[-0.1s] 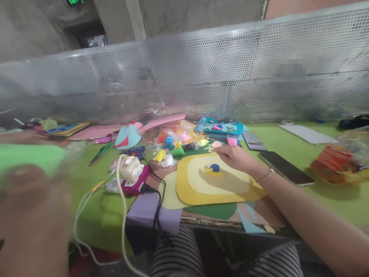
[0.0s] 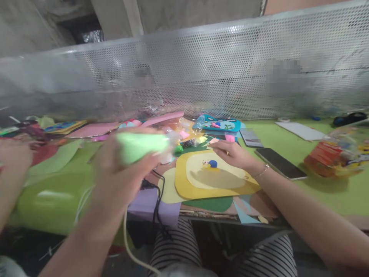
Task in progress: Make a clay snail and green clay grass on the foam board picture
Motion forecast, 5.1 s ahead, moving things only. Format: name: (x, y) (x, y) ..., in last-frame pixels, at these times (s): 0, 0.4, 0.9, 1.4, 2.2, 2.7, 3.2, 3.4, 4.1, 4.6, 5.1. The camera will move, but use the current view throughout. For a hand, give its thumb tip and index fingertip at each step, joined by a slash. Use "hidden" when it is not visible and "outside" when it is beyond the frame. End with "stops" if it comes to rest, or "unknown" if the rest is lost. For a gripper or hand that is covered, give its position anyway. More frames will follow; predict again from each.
bag of pale green clay: (142, 146) (201, 139) (203, 144) (205, 140) (209, 147) (206, 145) (216, 146) stops
bag of bright green clay: (178, 148) (178, 148) (178, 148) (178, 148) (178, 148) (178, 148) (181, 143) (182, 141) (202, 143) (202, 146) (200, 148)
left hand: (172, 144)/(165, 131) (206, 136)/(200, 140) (207, 142)/(203, 141) (211, 149)/(204, 156) (206, 152)/(200, 157) (213, 154)/(207, 139) (179, 152)/(181, 147) (185, 144)/(185, 138) (204, 148)/(196, 142) (207, 146)/(201, 142) (204, 148)/(202, 142)
right hand: (215, 150)/(207, 147) (212, 148)/(208, 149) (211, 146)/(214, 151) (208, 152)/(212, 157) (218, 150)/(221, 155) (219, 145)/(225, 148) (223, 143)/(227, 147) (226, 139)/(226, 141) (212, 145)/(213, 143) (210, 145)/(213, 150) (208, 153)/(210, 155)

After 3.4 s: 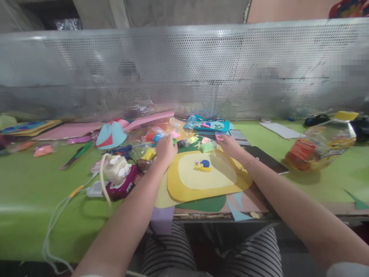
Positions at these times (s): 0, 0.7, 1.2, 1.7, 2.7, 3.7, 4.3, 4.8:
bag of bright green clay: (174, 142) (195, 144) (195, 147) (194, 149) (199, 145) (198, 144) (199, 150) (196, 146)
left hand: (177, 145)/(176, 139) (197, 148)/(189, 142) (200, 147)/(193, 142) (196, 149)/(194, 142) (202, 149)/(194, 157) (204, 154)/(198, 138) (204, 156)/(201, 147) (200, 150)/(198, 142)
right hand: (217, 139)/(217, 141) (204, 145)/(205, 143) (203, 145)/(206, 150) (200, 154)/(203, 155) (200, 154)/(207, 157) (207, 145)/(208, 145) (206, 151)/(203, 149) (218, 138)/(219, 137)

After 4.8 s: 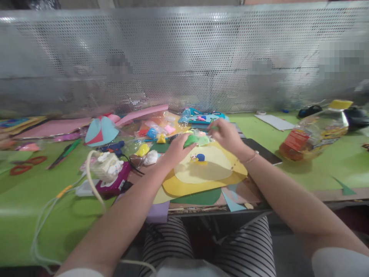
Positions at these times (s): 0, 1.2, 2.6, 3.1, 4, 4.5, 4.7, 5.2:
bag of bright green clay: (191, 140) (195, 146) (181, 137) (182, 138) (186, 143) (190, 139) (189, 140) (186, 138)
left hand: (195, 144)/(193, 136) (200, 151)/(199, 144) (185, 140)/(181, 141) (186, 141)/(184, 138) (189, 147)/(185, 147) (192, 143)/(190, 136) (190, 148)/(189, 137) (186, 144)/(185, 135)
right hand: (213, 131)/(214, 130) (204, 150)/(206, 149) unknown

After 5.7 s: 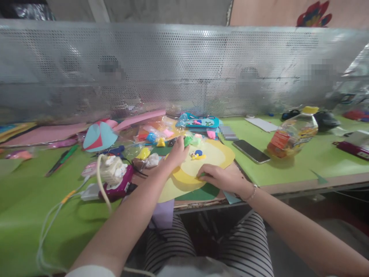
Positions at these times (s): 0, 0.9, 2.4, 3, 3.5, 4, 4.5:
bag of bright green clay: (188, 141) (192, 147) (169, 149) stops
piece of green clay: (203, 175) (203, 172) hidden hidden hidden (196, 187) (182, 188)
left hand: (188, 146)/(187, 138) (196, 152)/(193, 145) (204, 201)/(198, 178) (206, 205)/(196, 180) (203, 204)/(196, 179) (204, 203)/(195, 180) (190, 206)/(180, 182)
right hand: (201, 178)/(199, 180) (202, 174)/(198, 174) (201, 195)/(192, 180) (200, 201)/(191, 181) (195, 200)/(193, 179) (200, 198)/(197, 177) (190, 203)/(183, 183)

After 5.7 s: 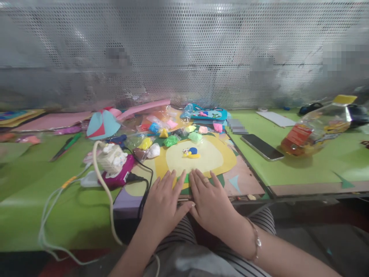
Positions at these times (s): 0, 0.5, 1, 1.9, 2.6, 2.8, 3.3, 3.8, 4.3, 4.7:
left hand: (190, 201)/(184, 175) (194, 205)/(185, 179) (186, 199)/(183, 180) (188, 197)/(178, 180) (190, 200)/(189, 179) (188, 205)/(185, 182) stops
right hand: (188, 201)/(189, 175) (194, 201)/(196, 174) (189, 201)/(179, 179) (191, 197)/(186, 176) (187, 206)/(181, 181) (189, 211)/(180, 183) (184, 208)/(179, 184) stops

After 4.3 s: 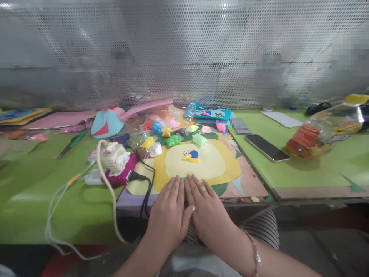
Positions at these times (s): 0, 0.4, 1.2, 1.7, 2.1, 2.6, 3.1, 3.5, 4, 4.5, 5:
left hand: (189, 205)/(184, 182) (189, 206)/(185, 183) (190, 204)/(186, 180) (191, 205)/(184, 182) (191, 205)/(184, 182) (190, 204)/(184, 181) (188, 204)/(184, 181) (189, 202)/(183, 179) (190, 202)/(182, 178) (191, 203)/(180, 178) (187, 204)/(176, 181)
right hand: (189, 204)/(183, 182) (187, 206)/(182, 183) (192, 205)/(180, 181) (190, 205)/(183, 180) (192, 203)/(185, 180) (195, 204)/(190, 179) (193, 204)/(179, 178) (194, 204)/(182, 177) (193, 204)/(183, 177) stops

